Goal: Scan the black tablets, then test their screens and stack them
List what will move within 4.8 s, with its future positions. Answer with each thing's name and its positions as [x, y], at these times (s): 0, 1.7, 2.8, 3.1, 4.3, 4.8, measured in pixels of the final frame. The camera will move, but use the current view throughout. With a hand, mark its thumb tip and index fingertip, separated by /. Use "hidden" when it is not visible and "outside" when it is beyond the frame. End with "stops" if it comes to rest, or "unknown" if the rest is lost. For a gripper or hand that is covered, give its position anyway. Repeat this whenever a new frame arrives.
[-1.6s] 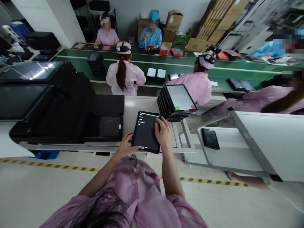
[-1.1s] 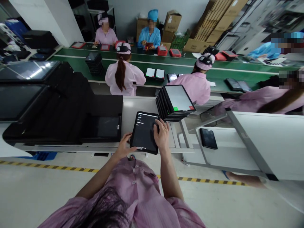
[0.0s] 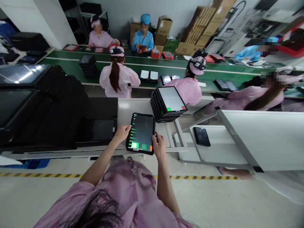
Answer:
black tablet: [141, 133] [175, 97] stops
black tablet: hidden [141, 130] [141, 131] [141, 131] [118, 135] [121, 136]
left hand: [131, 125]/[132, 129] [134, 129]/[132, 125] [129, 139]/[128, 138] [128, 141]/[128, 141] [104, 139]/[103, 138] unknown
right hand: [153, 135]/[153, 132] [189, 92]/[187, 91] [151, 124]/[154, 118] [152, 124]/[153, 119] [131, 152]/[136, 139] [136, 149]/[139, 136]

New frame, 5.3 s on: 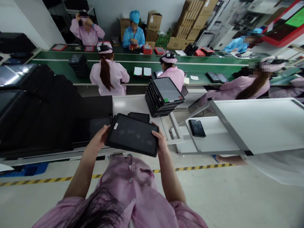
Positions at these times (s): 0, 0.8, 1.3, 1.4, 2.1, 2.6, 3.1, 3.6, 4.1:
black tablet: [133, 134] [137, 137] [138, 129] [138, 127] [138, 127] [137, 131] [137, 129] stops
left hand: [108, 124]/[114, 126] [121, 127]/[123, 129] [119, 125]/[121, 124] [116, 122]/[122, 123] [130, 136]/[126, 128] [130, 147]/[127, 134] [132, 147]/[127, 133] [132, 143]/[126, 131] unknown
right hand: [152, 131]/[153, 122] [151, 154]/[160, 130] [160, 138]/[160, 124] [165, 130]/[161, 122] [156, 108]/[150, 111] [142, 127]/[151, 116] [147, 122]/[150, 116] [138, 138]/[149, 121] [140, 137]/[149, 124]

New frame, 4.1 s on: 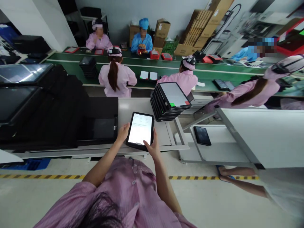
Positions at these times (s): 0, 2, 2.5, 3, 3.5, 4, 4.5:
right hand: [144, 140]/[154, 127] [157, 115]/[152, 118] [158, 118]/[155, 116] [152, 126]/[148, 125] [153, 128]/[148, 127] [150, 130]/[145, 129] [151, 130]/[147, 128]

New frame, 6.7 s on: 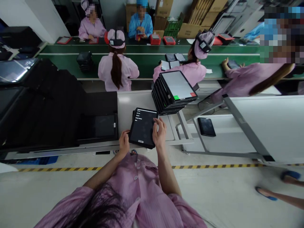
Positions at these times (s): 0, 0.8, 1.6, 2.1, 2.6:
right hand: [156, 123]/[153, 119] [158, 121]/[159, 116] [154, 120]/[155, 115] [151, 118]/[149, 116] [152, 123]/[148, 121]

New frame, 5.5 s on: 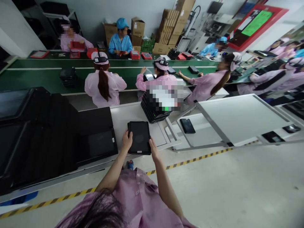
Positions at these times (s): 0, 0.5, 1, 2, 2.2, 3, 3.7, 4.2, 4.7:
left hand: [131, 131]/[130, 130] [126, 136]/[130, 135] [126, 137]/[129, 136] [127, 136]/[130, 135] [128, 138]/[130, 137] [137, 154]/[130, 139] [131, 140]/[130, 136] [129, 137]/[130, 133] [127, 137]/[130, 135]

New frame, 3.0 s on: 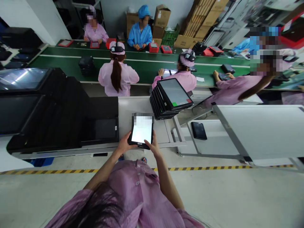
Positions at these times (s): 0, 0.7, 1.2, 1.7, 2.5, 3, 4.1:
left hand: [137, 146]/[132, 131] [133, 131]/[133, 127] [131, 128]/[133, 125] [130, 128]/[133, 127] [130, 130]/[132, 131] unknown

